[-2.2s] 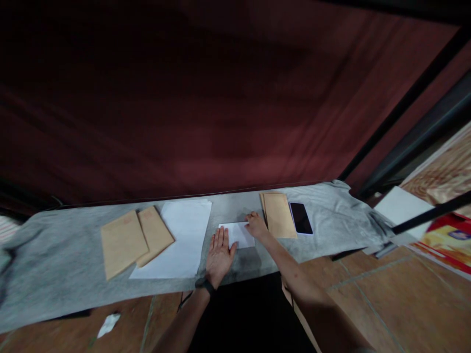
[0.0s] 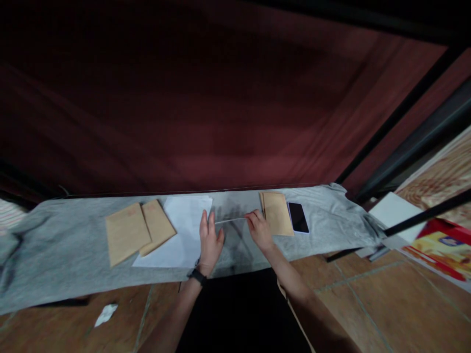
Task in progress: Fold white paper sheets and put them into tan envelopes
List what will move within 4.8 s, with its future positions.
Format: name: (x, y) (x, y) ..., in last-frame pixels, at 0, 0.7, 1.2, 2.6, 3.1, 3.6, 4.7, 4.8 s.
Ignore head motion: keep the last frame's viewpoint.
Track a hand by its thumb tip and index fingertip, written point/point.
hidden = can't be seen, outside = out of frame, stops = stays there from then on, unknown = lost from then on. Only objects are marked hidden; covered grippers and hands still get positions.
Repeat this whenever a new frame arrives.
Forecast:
folded white paper sheet: (230, 221) (238, 236) (237, 232) (239, 234) stops
left hand: (220, 230)/(212, 213) (225, 250)/(233, 237) (228, 248)/(234, 235) (236, 247)/(235, 232) (237, 248)/(237, 232) (234, 247)/(236, 232) (231, 238)/(226, 224) (231, 238)/(226, 225)
right hand: (249, 220)/(243, 218) (252, 247)/(246, 241) (249, 236)/(248, 227) (244, 239)/(246, 227) (245, 243)/(249, 229) (243, 245)/(245, 232) (249, 225)/(244, 221) (249, 224)/(244, 220)

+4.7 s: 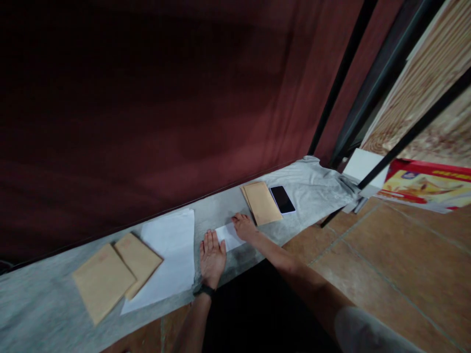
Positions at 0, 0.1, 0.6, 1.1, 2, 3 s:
folded white paper sheet: (230, 236) (232, 236) (230, 238) (229, 240) (228, 242) (224, 244)
left hand: (222, 243)/(214, 232) (222, 244)/(214, 232) (222, 246)/(216, 231) (216, 240)/(203, 234) (211, 246)/(213, 236) (233, 254)/(227, 238)

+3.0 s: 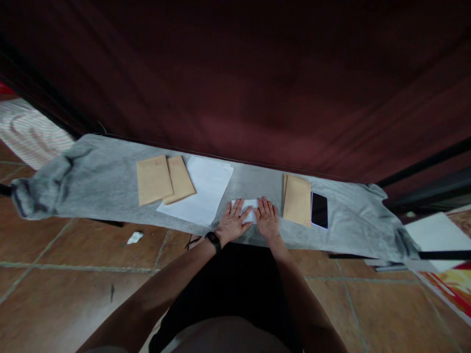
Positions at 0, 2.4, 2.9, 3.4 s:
tan envelope: (154, 179) hidden (215, 215) (223, 224)
right hand: (257, 211)/(259, 200) (257, 213)/(261, 202) (252, 221)/(243, 215) (248, 235)/(244, 229)

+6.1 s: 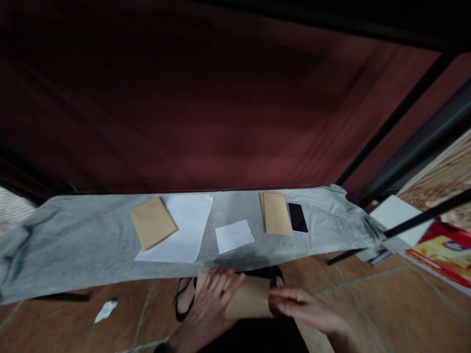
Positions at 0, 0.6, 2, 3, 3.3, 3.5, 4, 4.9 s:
folded white paper sheet: (234, 236) (232, 235) (247, 255) hidden hidden hidden hidden hidden
tan envelope: (235, 296) (192, 276) (208, 268) (232, 243) (232, 233) (229, 230) stops
left hand: (230, 308)/(242, 276) (198, 286)/(190, 258) (211, 277)/(208, 249) (229, 264)/(216, 238) (225, 257)/(222, 250) (240, 256)/(237, 253) (239, 256)/(235, 252) (223, 246)/(220, 237)
right hand: (278, 321)/(268, 314) (243, 238)/(248, 230) (254, 251)/(252, 260) (257, 247)/(256, 250) (256, 243)/(254, 241) (254, 245)/(252, 244) (253, 244)/(251, 243) (247, 241)/(241, 231)

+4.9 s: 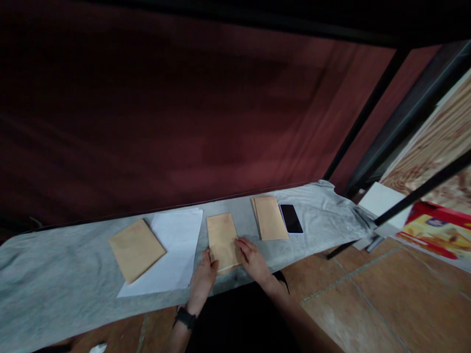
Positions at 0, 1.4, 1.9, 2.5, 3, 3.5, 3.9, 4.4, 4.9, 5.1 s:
tan envelope: (223, 241) (222, 243) (222, 242) (222, 240) (223, 240) (222, 240) (223, 240) (232, 225) (227, 236) (227, 238)
left hand: (217, 264)/(213, 253) (235, 274)/(235, 254) (233, 271)/(235, 254) (224, 267)/(229, 258) (216, 274)/(227, 258) (220, 278)/(224, 264) (217, 268)/(213, 251) (231, 252)/(223, 240) (226, 257)/(220, 247) (220, 260)/(214, 249)
right hand: (242, 254)/(235, 244) (224, 243)/(217, 235) (226, 239)/(224, 228) (241, 257)/(236, 256) (233, 277)/(230, 262) (233, 274)/(232, 260) (231, 272)/(231, 263) (238, 247)/(235, 257) (236, 257)/(231, 263) (234, 269)/(232, 254)

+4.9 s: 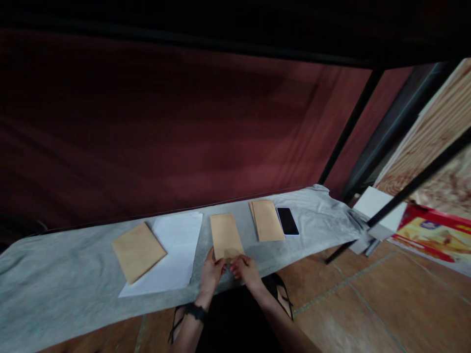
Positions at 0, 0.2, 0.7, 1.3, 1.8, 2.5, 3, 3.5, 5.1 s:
left hand: (225, 257)/(219, 248) (219, 260)/(214, 250) (236, 230)/(235, 221) (236, 244)/(239, 234) (224, 273)/(227, 260) (222, 255)/(217, 247) (222, 256)/(217, 249) (223, 255)/(220, 247) (218, 255)/(210, 252)
right hand: (234, 256)/(230, 262) (233, 268)/(230, 253) (231, 271)/(231, 253) (233, 270)/(231, 256) (238, 268)/(234, 256) (269, 237)/(266, 244) (269, 235)/(266, 239) (270, 231)/(266, 234) (257, 259)/(256, 252)

